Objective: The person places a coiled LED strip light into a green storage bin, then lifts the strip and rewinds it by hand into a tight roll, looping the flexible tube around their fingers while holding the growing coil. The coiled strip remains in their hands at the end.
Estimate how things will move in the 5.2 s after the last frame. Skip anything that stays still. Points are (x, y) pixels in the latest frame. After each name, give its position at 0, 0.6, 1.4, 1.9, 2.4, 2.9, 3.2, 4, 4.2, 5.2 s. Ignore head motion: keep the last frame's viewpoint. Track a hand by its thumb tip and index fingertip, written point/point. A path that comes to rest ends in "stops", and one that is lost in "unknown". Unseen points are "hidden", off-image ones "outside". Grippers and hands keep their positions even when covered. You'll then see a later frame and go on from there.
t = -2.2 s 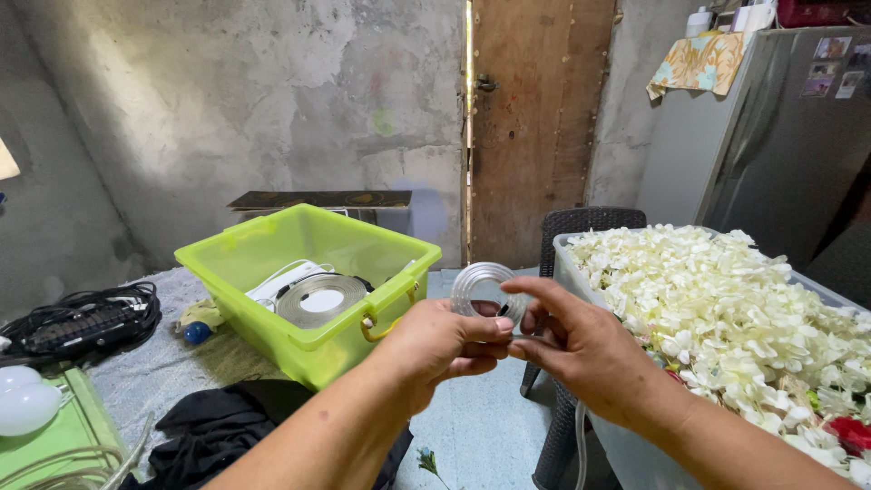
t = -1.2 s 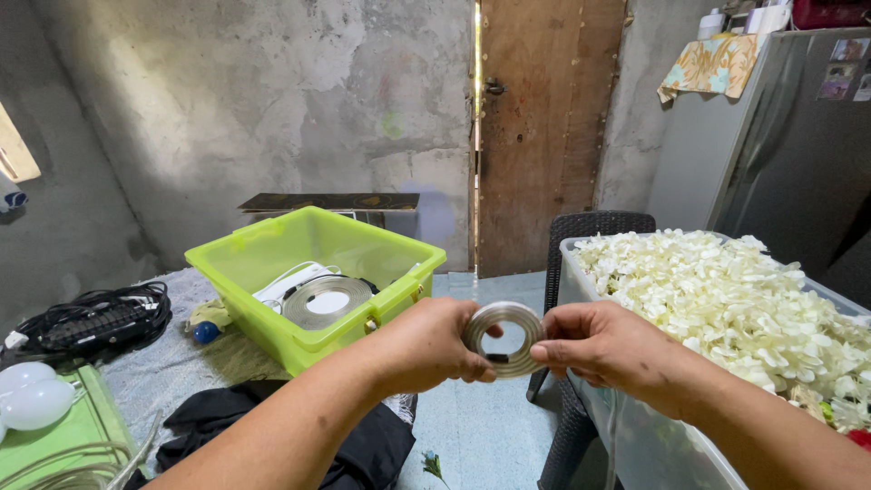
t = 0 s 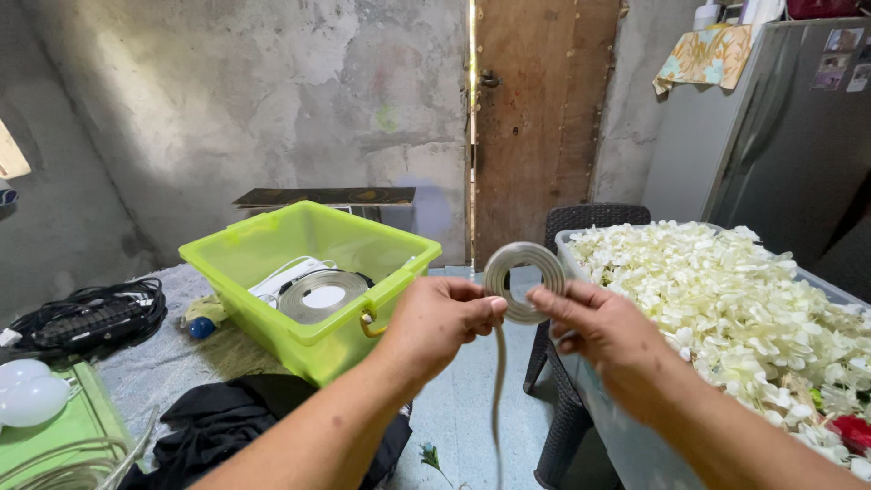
coiled translucent LED strip: (524, 282) (531, 267) (532, 253) (552, 258) (580, 279) (568, 317) (545, 319) (522, 267) (524, 249) (539, 258)
left hand: (504, 301)/(502, 312) (496, 285)/(495, 283) (500, 277)/(500, 282) (517, 278)/(520, 277) (542, 287)/(540, 289) (539, 313)/(532, 313) (517, 319)/(506, 312) (481, 259)/(480, 260) (476, 254)/(478, 259) (498, 274)/(509, 277)
right hand: (536, 290)/(530, 306) (555, 261)/(545, 273) (557, 253)/(543, 260) (567, 270)/(554, 274) (580, 299)/(571, 307) (572, 303)/(567, 316) (549, 314)/(556, 312) (545, 253)/(540, 266) (552, 236)/(539, 249) (566, 248)/(555, 256)

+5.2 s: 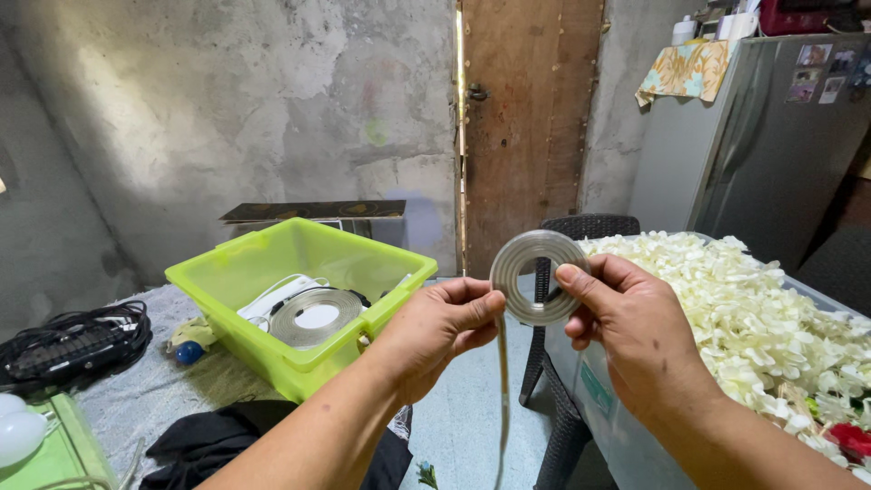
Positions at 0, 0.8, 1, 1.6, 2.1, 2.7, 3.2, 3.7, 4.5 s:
coiled translucent LED strip: (539, 278) (558, 291) (556, 306) (547, 370) (553, 362) (547, 339) (547, 332) (545, 323) (540, 327)
left hand: (497, 295)/(508, 296) (517, 305)/(518, 307) (513, 309)/(512, 314) (518, 359)/(510, 350) (528, 343)/(527, 336) (504, 334)/(500, 326) (506, 319)/(505, 316) (496, 324)/(494, 334) (501, 319)/(499, 318)
right hand: (565, 268)/(554, 276) (584, 292)/(569, 305) (579, 313)/(561, 328) (539, 344)/(549, 347) (548, 346)/(551, 347) (550, 313)/(556, 332) (551, 306)/(558, 327) (561, 301)/(561, 319) (560, 323)/(556, 341)

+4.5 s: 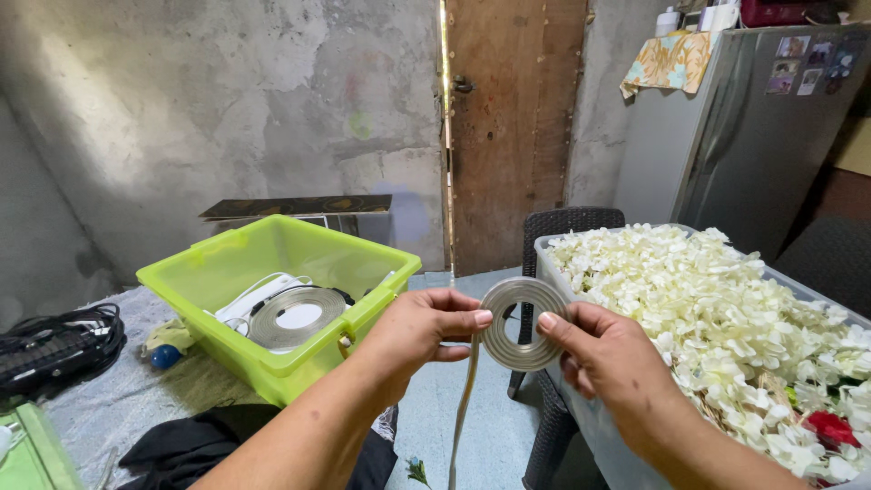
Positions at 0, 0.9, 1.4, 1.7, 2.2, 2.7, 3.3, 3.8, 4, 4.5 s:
coiled translucent LED strip: (524, 324) (516, 366) (513, 377) (514, 382) (526, 368) (559, 335) (590, 314) (608, 305) (621, 297) (619, 273)
left hand: (484, 317)/(483, 315) (500, 349)/(491, 336) (499, 361)/(492, 343) (500, 367)/(491, 349) (500, 361)/(497, 346) (515, 322)/(511, 313) (535, 308)/(537, 311) (560, 293)/(568, 297) (574, 303)/(582, 298) (574, 277)/(569, 279)
right hand: (544, 319)/(540, 338) (506, 348)/(520, 337) (506, 371)/(517, 350) (504, 374)/(517, 357) (525, 362)/(540, 359) (553, 325)/(566, 324) (610, 298)/(600, 307) (637, 292)/(621, 297) (643, 281)/(632, 292) (647, 263)/(627, 270)

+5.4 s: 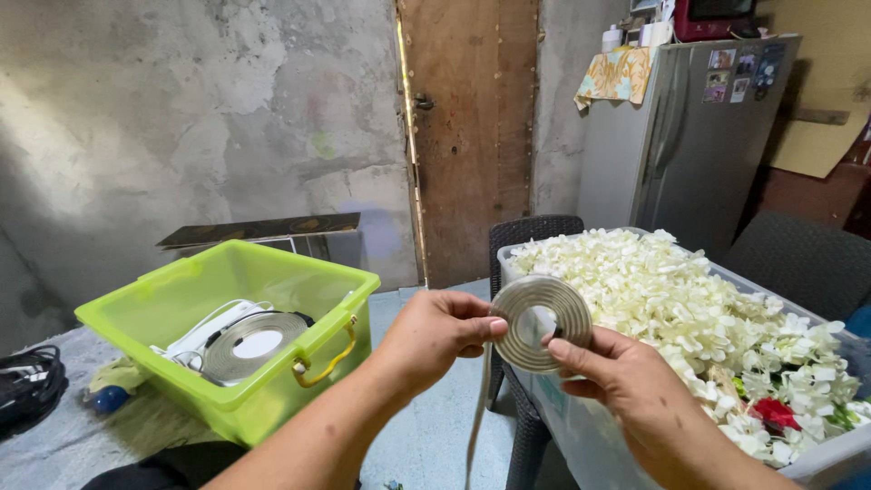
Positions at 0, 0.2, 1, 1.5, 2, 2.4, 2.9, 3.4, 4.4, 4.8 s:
coiled translucent LED strip: (540, 324) (528, 346) (522, 374) (534, 355) (532, 337) (535, 309) (547, 303) (545, 306) (539, 374) (540, 373)
left hand: (504, 319)/(509, 321) (494, 340)/(490, 329) (496, 357)/(498, 343) (480, 333)/(487, 334) (483, 334)/(479, 331) (488, 316)/(488, 310) (500, 315)/(502, 319) (495, 297)/(500, 295) (518, 353)/(513, 337) (516, 351)/(514, 335)
right hand: (555, 334)/(543, 348) (543, 341)/(551, 337) (516, 361)/(527, 356) (541, 332)/(554, 353) (543, 310)/(547, 328) (560, 295)/(555, 305) (573, 295)/(562, 305) (575, 310)/(561, 322) (523, 346)/(539, 344) (531, 351)/(552, 356)

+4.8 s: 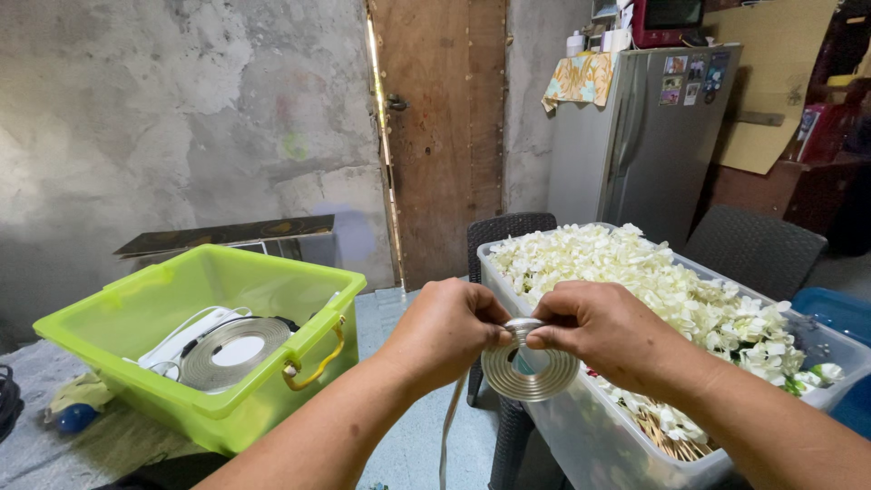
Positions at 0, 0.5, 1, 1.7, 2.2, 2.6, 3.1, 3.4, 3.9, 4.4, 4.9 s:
coiled translucent LED strip: (529, 361) (526, 366) (546, 348) (574, 320) (568, 302) (575, 271) (588, 284) (563, 313) (532, 337) (505, 344) (511, 342)
left hand: (507, 341)/(503, 327) (515, 349)/(505, 333) (495, 342)/(496, 334) (503, 326)/(496, 324) (517, 312)/(504, 313) (526, 274)/(515, 274) (544, 284)/(543, 286) (526, 304)/(520, 306) (509, 324)/(497, 323) (463, 329)/(468, 328) (457, 347)/(455, 339)
right hand: (521, 340)/(540, 345) (518, 351)/(524, 333) (540, 318)/(548, 324) (582, 279)/(584, 294) (591, 269)/(585, 276) (604, 241)/(595, 251) (618, 254)/(604, 261) (581, 288)/(572, 299) (526, 294)/(527, 307) (489, 320)/(492, 307) (496, 310)/(504, 309)

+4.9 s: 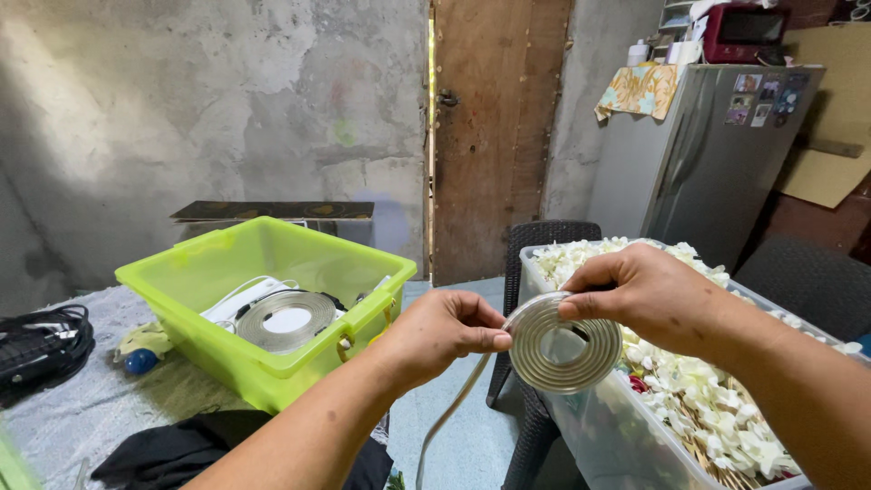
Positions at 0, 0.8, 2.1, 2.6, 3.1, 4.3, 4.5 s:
coiled translucent LED strip: (563, 343) (567, 271) (547, 352) (559, 343) (563, 322) (560, 279) (551, 298)
left hand: (508, 342)/(505, 334) (518, 249)/(520, 257) (525, 336)/(518, 321) (507, 329)/(509, 322) (506, 319)/(503, 316) (512, 286)/(513, 290) (501, 296)/(500, 297)
right hand: (553, 310)/(558, 311) (600, 238)/(586, 245) (540, 338)/(544, 328) (555, 318)/(557, 324) (579, 292)/(569, 305) (604, 273)/(576, 278) (591, 295)/(563, 299)

